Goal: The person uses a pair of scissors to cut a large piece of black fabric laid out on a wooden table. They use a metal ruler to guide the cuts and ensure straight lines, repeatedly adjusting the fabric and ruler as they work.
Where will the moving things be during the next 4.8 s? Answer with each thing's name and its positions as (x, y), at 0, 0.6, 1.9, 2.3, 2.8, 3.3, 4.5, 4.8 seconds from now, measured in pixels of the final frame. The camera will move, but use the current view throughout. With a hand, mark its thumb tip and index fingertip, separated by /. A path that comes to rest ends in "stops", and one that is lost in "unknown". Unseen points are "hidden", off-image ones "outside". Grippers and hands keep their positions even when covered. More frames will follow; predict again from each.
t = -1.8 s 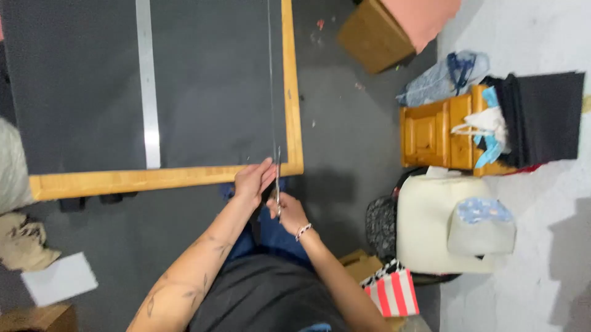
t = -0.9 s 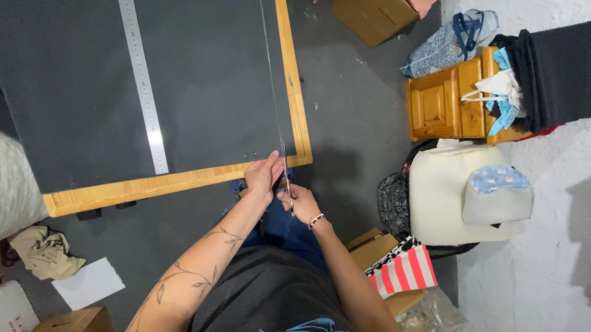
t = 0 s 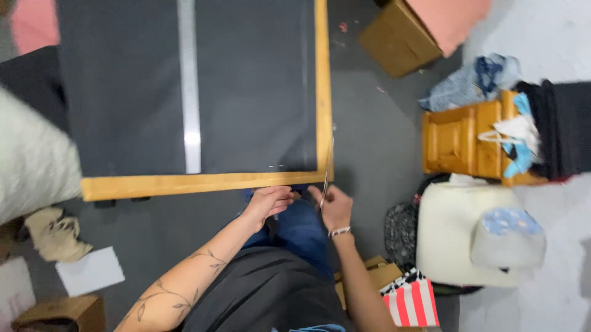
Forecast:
silver metal scissors: (327, 175) (261, 99) stops
left hand: (290, 190)/(291, 188) (206, 185)/(211, 181) (307, 158)/(302, 150) (326, 134)/(307, 128) (326, 115)/(303, 121) (315, 117)/(301, 123) (133, 167)/(132, 167) (148, 172)/(155, 178)
right hand: (309, 189)/(324, 204) (280, 124)/(275, 119) (325, 111)/(323, 108) (301, 102)/(302, 100) (297, 109)/(298, 106) (275, 111)/(273, 104) (234, 157)/(229, 156) (225, 124)/(220, 127)

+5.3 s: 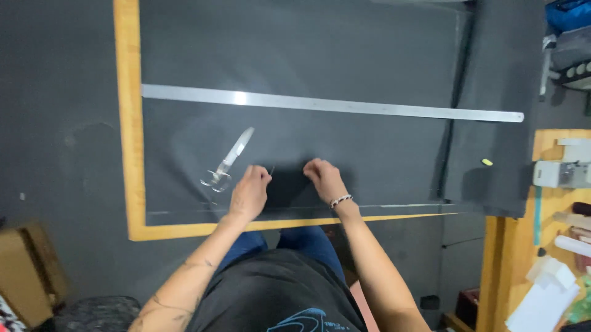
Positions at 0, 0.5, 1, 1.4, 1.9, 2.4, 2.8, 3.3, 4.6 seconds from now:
small sewing pin: (272, 171) (295, 191) (286, 185) (286, 185) (286, 185) (286, 185) (286, 185) hidden (407, 204)
left hand: (268, 178)/(265, 180) (299, 198)/(292, 203) (301, 216)/(298, 211) (305, 222)/(304, 209) (302, 219)/(297, 210) (326, 229)/(314, 214) (332, 223)/(318, 208) (335, 222)/(328, 205) (393, 228)/(401, 203)
right hand: (305, 171)/(306, 170) (319, 203)/(317, 200) (310, 202)/(310, 201) (307, 201)/(307, 200) (286, 192)/(292, 181) (278, 190)/(277, 182) (289, 185)/(292, 176) (332, 188)/(331, 185) (405, 201)/(415, 190)

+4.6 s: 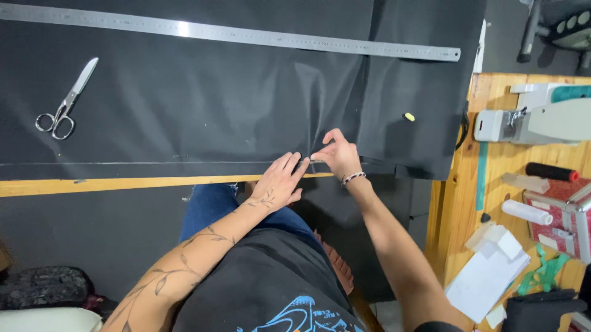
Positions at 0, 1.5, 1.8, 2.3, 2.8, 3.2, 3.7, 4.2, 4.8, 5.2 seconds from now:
silver metal scissors: (66, 103) (66, 103) (66, 103) (66, 103) (66, 103) (66, 103) (137, 133) (153, 142) (244, 160) (383, 159)
left hand: (301, 190)/(308, 160) (212, 128)/(211, 107) (227, 95)/(215, 74) (226, 94)/(216, 72) (157, 112)/(134, 96) (90, 119)/(66, 97) (124, 133)/(123, 131) (157, 142)/(151, 141) (234, 166)/(240, 169) (298, 168)/(298, 172)
right hand: (312, 158)/(324, 145) (397, 173)/(398, 169) (510, 220)/(511, 217) (512, 201)/(538, 199) (372, 128)/(369, 122) (200, 140)/(194, 137) (153, 152)/(157, 143) (167, 175)/(172, 162) (243, 181)/(254, 179) (356, 164)/(366, 177)

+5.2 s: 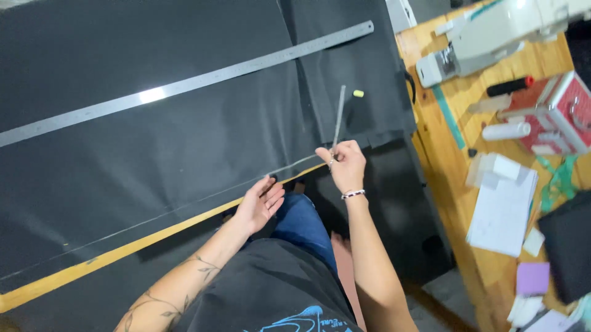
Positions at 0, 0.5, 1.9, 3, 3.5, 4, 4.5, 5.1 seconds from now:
silver metal scissors: (336, 136) (323, 98) (86, 247) (98, 325) outside outside outside outside
large black fabric sheet: (185, 101) (185, 101) (175, 106) (127, 131) (40, 128) outside outside outside
left hand: (269, 176)/(275, 180) (275, 181)/(278, 183) outside outside outside outside outside outside
right hand: (318, 151)/(332, 159) (321, 122)/(333, 120) (82, 258)/(103, 275) (100, 314)/outside outside outside outside outside

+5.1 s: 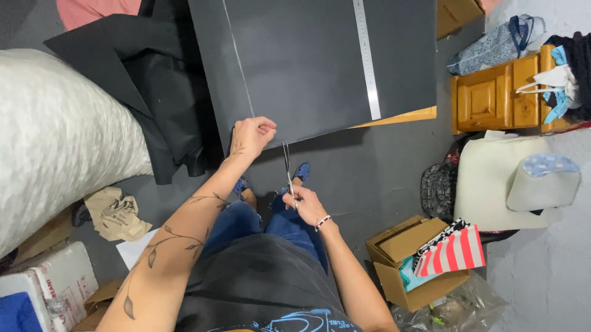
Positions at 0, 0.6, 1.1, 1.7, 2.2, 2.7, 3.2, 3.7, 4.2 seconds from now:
silver metal scissors: (290, 177) (292, 174) (279, 169) (267, 167) (267, 167) (265, 155) (263, 145) (253, 135) (249, 124)
large black fabric sheet: (319, 65) (319, 62) (322, 66) (320, 69) (318, 68) (319, 60) (320, 58) (317, 52) (316, 43)
left hand: (271, 136)/(274, 128) (268, 140)/(271, 135) (243, 133)/(238, 121) (256, 147)/(249, 155) (256, 147)/(250, 154) (256, 147)/(251, 153) (232, 148)/(224, 148) (228, 153)/(221, 154) (229, 154)/(217, 153)
right hand: (280, 195)/(287, 205) (284, 196)/(290, 204) (272, 188)/(280, 199) (257, 186)/(270, 197) (257, 186)/(272, 197) (254, 175)/(270, 188) (251, 163)/(266, 177) (240, 153)/(257, 167) (237, 142)/(254, 157)

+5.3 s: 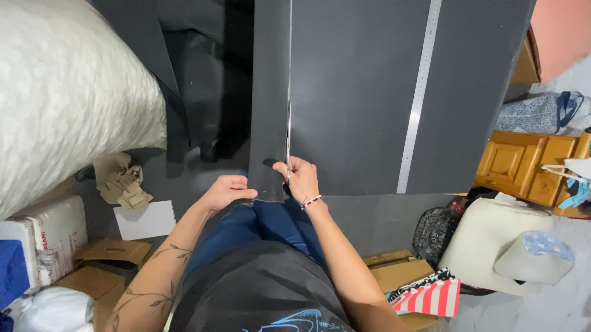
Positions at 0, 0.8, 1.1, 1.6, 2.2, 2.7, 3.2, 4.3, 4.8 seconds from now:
silver metal scissors: (288, 143) (290, 117) (292, 103) (292, 86) (290, 71) (291, 49) (291, 25) outside outside
large black fabric sheet: (380, 97) (387, 87) (388, 85) (388, 83) (389, 79) (391, 70) (393, 63) (392, 43) hidden
left hand: (259, 197)/(249, 188) (257, 199)/(245, 192) (257, 202)/(246, 196) (253, 202)/(242, 198) (254, 201)/(242, 197) (255, 201)/(245, 196) stops
right hand: (270, 163)/(287, 179) (272, 137)/(288, 156) (272, 124)/(289, 142) (274, 106)/(291, 126) (273, 87)/(288, 108) (271, 68)/(286, 91) (272, 42)/(284, 69) outside/(293, 18) outside

